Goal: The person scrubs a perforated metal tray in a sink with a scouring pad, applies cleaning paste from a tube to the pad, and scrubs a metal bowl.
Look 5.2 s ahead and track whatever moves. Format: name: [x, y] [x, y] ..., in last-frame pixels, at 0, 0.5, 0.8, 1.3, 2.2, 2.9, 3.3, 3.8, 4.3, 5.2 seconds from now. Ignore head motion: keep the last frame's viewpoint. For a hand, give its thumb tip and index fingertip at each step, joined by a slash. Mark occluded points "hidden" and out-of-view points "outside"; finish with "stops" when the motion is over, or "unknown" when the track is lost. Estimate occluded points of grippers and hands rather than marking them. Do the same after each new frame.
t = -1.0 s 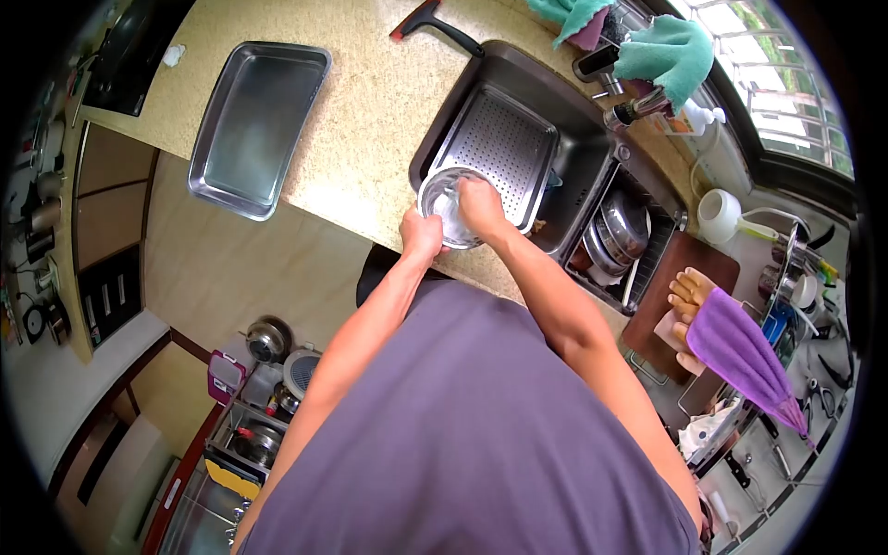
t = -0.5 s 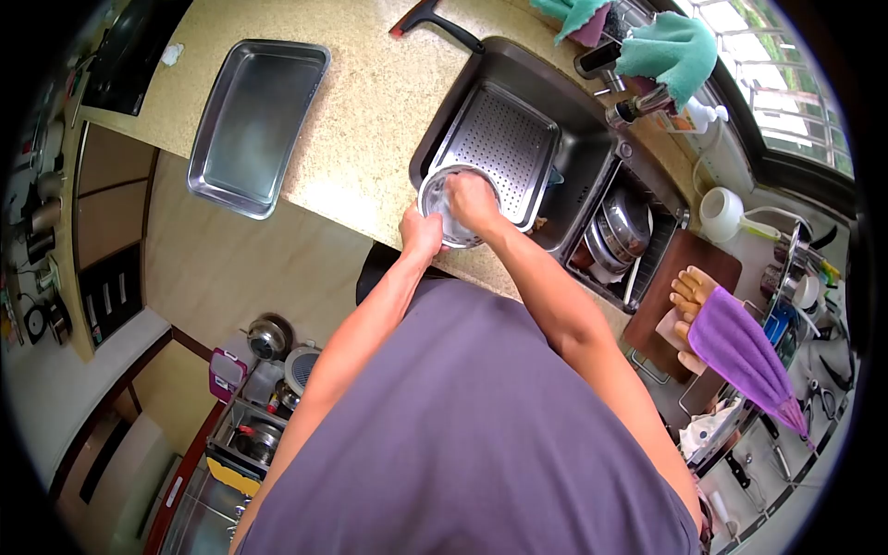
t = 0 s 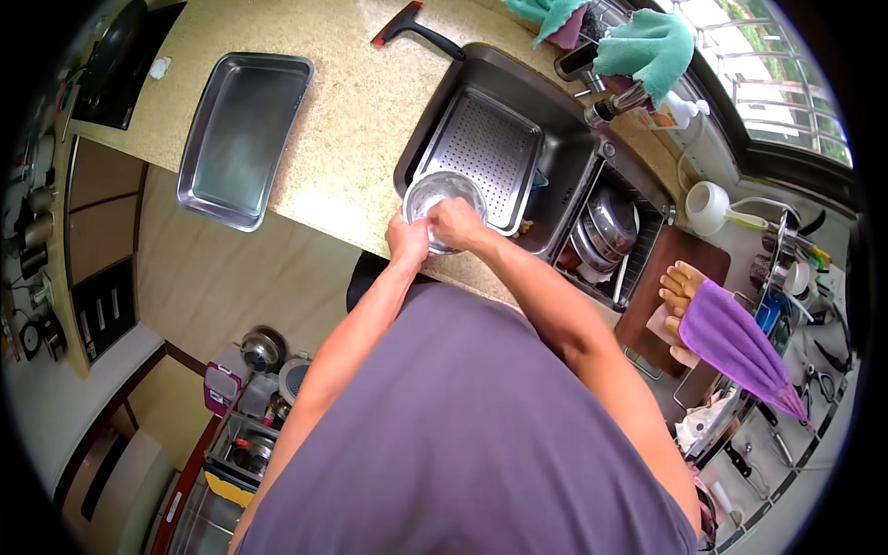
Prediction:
round metal bowl: [444, 211] [445, 183] [449, 192] [447, 179] [448, 176] [447, 165] [442, 156] [445, 157] [427, 163] [384, 119]
small scouring pad: [431, 210] [437, 197] [433, 174] [445, 166] [458, 171] [461, 165] [448, 181] [461, 166] [445, 157] [383, 126]
left hand: [419, 222]/[421, 207] [420, 200]/[410, 168] [428, 208]/[425, 180] [417, 196]/[413, 156] [415, 184]/[420, 146] [431, 189]/[415, 147] [429, 181]/[410, 142] [438, 184]/[430, 148] [408, 182]/[402, 158] [352, 129]/[349, 120]
right hand: [433, 223]/[431, 225] [441, 203]/[442, 205] [434, 181]/[429, 179] [451, 173]/[451, 173] [457, 174]/[453, 164] [455, 175]/[452, 165] [455, 178]/[453, 166] [458, 173]/[455, 161] [446, 170]/[442, 160] [386, 135]/[394, 135]

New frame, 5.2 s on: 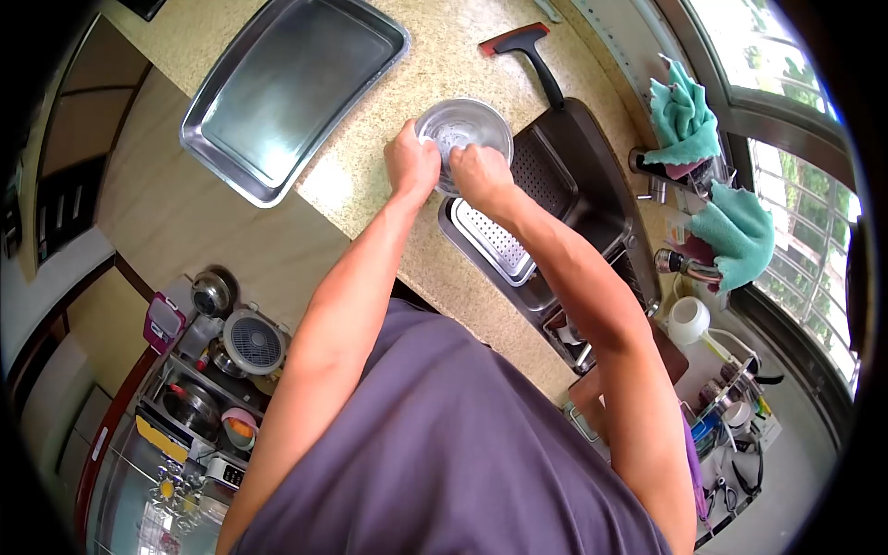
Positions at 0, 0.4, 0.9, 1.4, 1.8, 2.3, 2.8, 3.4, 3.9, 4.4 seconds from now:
small scouring pad: [457, 148] [466, 134] [450, 141] [465, 152] [508, 156] [473, 95] [516, 146] [512, 142] [521, 152] [492, 195]
left hand: [425, 141]/[423, 126] [426, 138]/[418, 118] [427, 140]/[420, 122] [427, 136]/[420, 119] [429, 138]/[420, 115] [431, 138]/[424, 115] [432, 133]/[426, 117] [424, 151]/[414, 136] [443, 132]/[432, 121] [438, 134]/[426, 128]
right hand: [456, 162]/[462, 162] [466, 144]/[470, 143] [456, 144]/[453, 141] [472, 171]/[472, 174] [502, 158]/[506, 154] [488, 109]/[486, 101] [517, 148]/[521, 148] [514, 151]/[514, 141] [521, 159]/[525, 152] [491, 195]/[497, 187]

